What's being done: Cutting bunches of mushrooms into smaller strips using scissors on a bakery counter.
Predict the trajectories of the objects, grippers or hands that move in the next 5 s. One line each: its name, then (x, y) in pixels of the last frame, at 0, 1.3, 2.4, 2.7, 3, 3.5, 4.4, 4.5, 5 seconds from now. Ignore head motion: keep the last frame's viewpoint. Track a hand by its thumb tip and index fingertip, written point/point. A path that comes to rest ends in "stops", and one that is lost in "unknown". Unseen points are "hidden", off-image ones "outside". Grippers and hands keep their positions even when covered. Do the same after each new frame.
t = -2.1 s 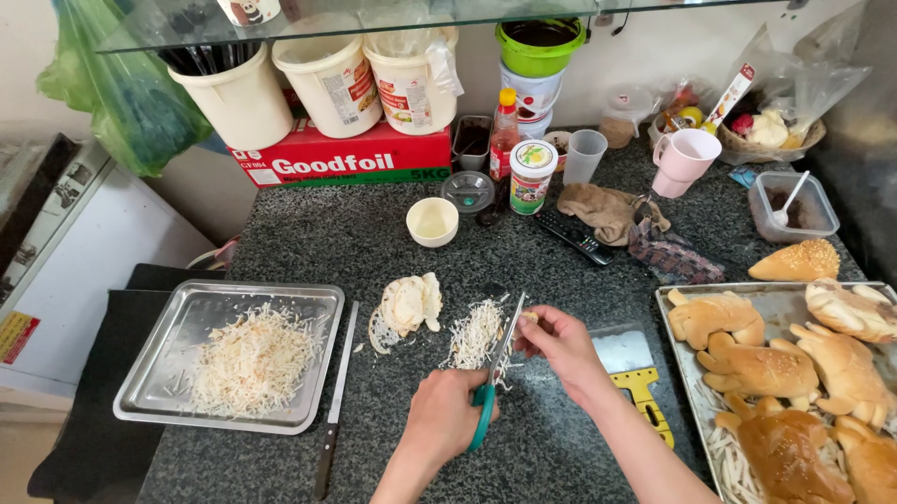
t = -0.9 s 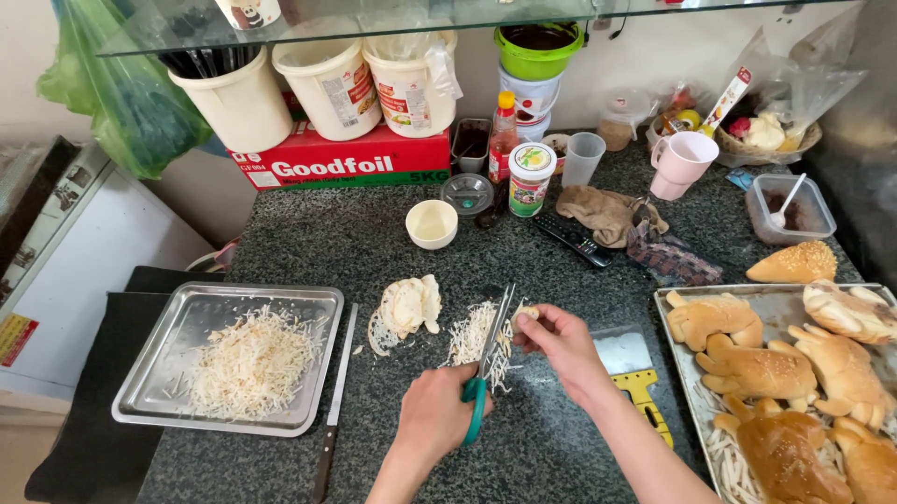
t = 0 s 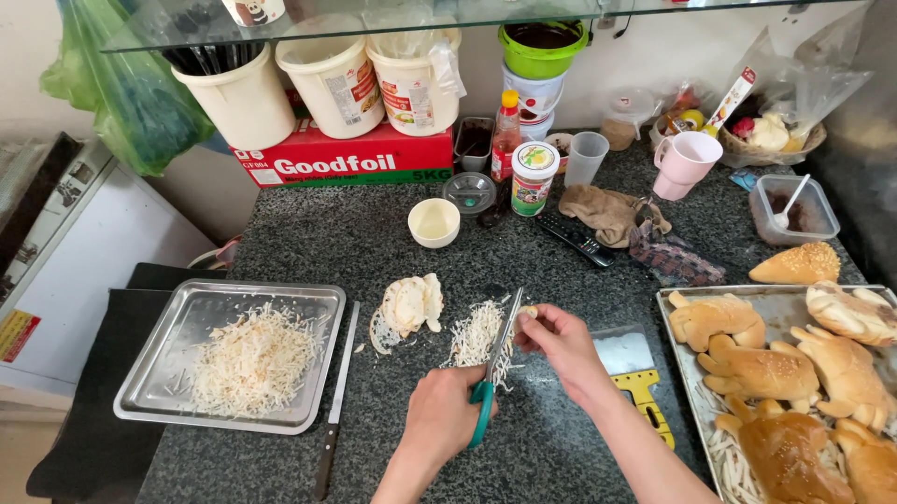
left hand: (484, 406)/(490, 397) (486, 402)/(482, 380) (486, 404)/(483, 379) (488, 401)/(487, 389) (485, 403)/(490, 391) (486, 402)/(484, 374) (478, 400)/(482, 391) (481, 400)/(484, 379) (486, 405)/(487, 385)

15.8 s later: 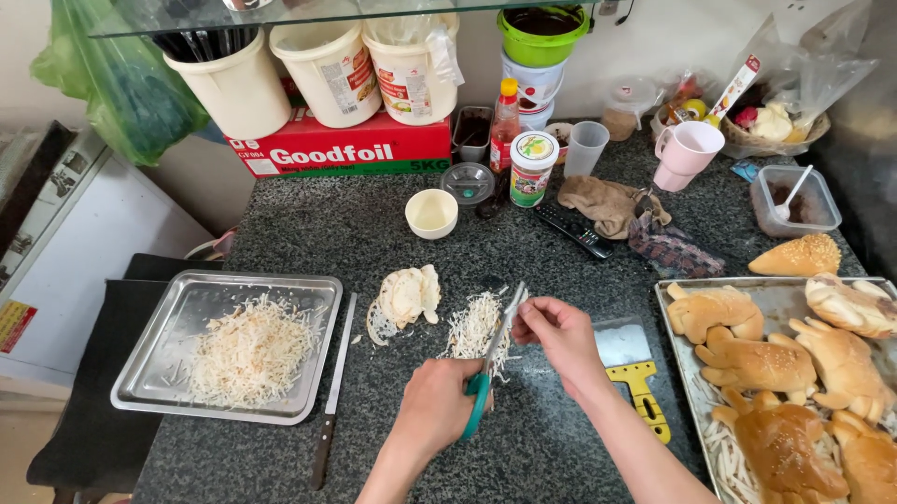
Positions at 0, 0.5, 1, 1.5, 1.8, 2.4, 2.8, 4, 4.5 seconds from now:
teal-handled scissors: (486, 365) (486, 367) (488, 369) (487, 370) (482, 365) (490, 367) (489, 367) (465, 372) (446, 390)
left hand: (482, 395)/(486, 388) (485, 397)/(485, 380) (484, 401)/(484, 386) (480, 399)/(484, 391) (480, 397)/(482, 388) (491, 399)/(488, 380) (489, 397)/(488, 387) (447, 396)/(448, 362) (438, 413)/(430, 383)
right hand: (525, 310)/(514, 313) (524, 309)/(514, 311) (526, 310)/(517, 314) (526, 310)/(516, 315) (526, 310)/(515, 315) (523, 311)/(513, 313) (522, 312)/(512, 315) (542, 319)/(530, 303) (547, 335)/(541, 322)

